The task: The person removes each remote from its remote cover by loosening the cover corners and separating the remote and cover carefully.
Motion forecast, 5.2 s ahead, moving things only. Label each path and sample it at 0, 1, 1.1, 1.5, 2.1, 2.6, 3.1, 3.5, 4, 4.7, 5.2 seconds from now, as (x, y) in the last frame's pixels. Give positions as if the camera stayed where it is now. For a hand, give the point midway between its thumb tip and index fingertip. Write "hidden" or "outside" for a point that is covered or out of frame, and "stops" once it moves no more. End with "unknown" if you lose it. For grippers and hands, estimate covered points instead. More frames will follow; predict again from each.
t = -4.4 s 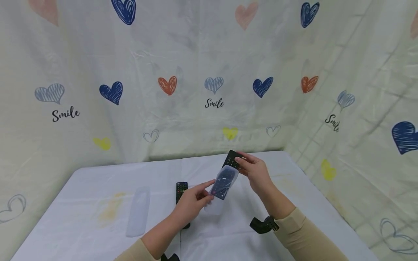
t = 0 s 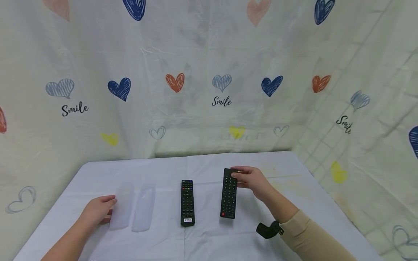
black remote with red power button: (229, 194) (221, 191) (221, 190) (221, 189) (219, 186) (219, 187) (224, 200) (225, 200) (219, 188) (219, 192) (219, 199)
left hand: (120, 199) (219, 186) (221, 185) (222, 188) (214, 190) (209, 183) (216, 187) (215, 181) (214, 173) (218, 180) (218, 192)
right hand: (237, 172) (229, 168) (229, 168) (230, 166) (235, 168) (239, 183) (230, 193) (227, 192) (227, 180) (228, 182) (226, 190)

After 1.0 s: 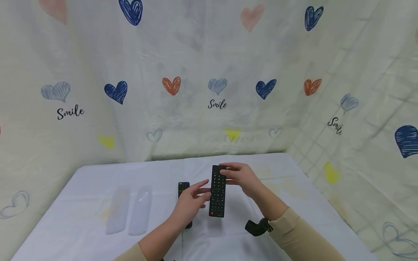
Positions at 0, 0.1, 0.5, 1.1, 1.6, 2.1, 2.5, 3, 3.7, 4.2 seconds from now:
black remote with red power button: (217, 191) (217, 191) (218, 189) (215, 186) (215, 187) (221, 201) (221, 200) (216, 189) (216, 193) (215, 200)
left hand: (216, 186) (218, 186) (219, 189) (210, 191) (206, 184) (213, 188) (212, 182) (210, 174) (215, 181) (214, 193)
right hand: (226, 169) (225, 169) (227, 167) (231, 168) (235, 183) (226, 194) (224, 193) (224, 181) (225, 183) (223, 191)

